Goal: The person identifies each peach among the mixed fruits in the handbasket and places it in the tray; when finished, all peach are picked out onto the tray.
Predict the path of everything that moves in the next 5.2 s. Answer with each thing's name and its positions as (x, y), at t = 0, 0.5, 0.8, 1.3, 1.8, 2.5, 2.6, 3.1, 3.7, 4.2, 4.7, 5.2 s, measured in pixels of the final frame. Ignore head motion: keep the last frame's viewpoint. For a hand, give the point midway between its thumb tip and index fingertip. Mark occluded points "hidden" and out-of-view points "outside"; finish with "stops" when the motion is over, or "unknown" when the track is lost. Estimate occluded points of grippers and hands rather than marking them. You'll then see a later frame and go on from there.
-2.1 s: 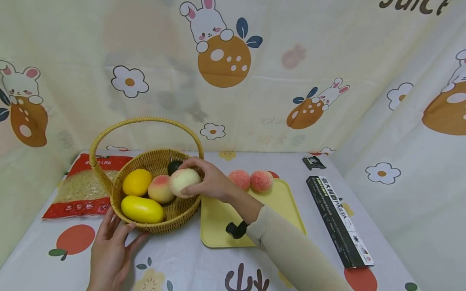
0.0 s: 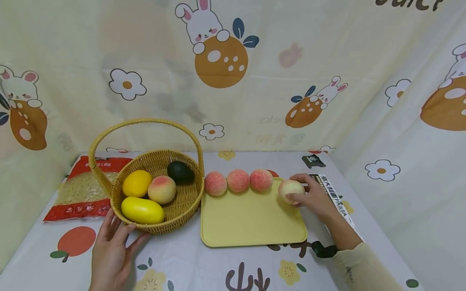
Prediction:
pale cream peach: (291, 192) (283, 195) stops
right hand: (293, 186) (285, 191) (284, 192) (287, 193) (296, 192) (272, 199) (265, 199) (232, 201) (196, 201) (175, 193) (170, 191) (164, 195)

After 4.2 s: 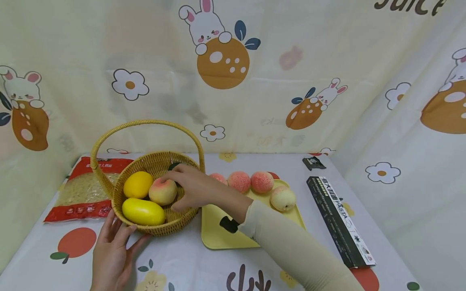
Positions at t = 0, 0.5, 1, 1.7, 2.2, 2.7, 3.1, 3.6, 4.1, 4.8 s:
yellow peach with red blush: (162, 191) (162, 191) (159, 192) (163, 197) (165, 193) (166, 185) (170, 184) (192, 181) (217, 184) (238, 204)
right hand: (177, 194) (171, 193) (165, 197) (171, 202) (172, 192) (171, 184) (177, 180) (200, 178) (224, 181) (244, 201)

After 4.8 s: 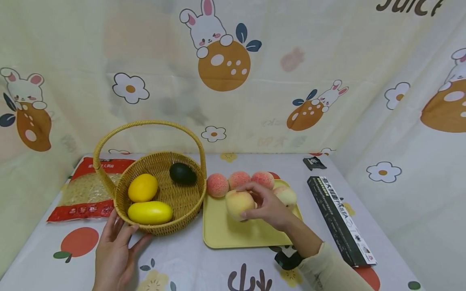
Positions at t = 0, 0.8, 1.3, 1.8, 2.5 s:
yellow peach with red blush: (240, 205) (221, 215) (221, 216) (225, 217) (228, 218)
right hand: (245, 201) (227, 210) (228, 213) (231, 213) (242, 212)

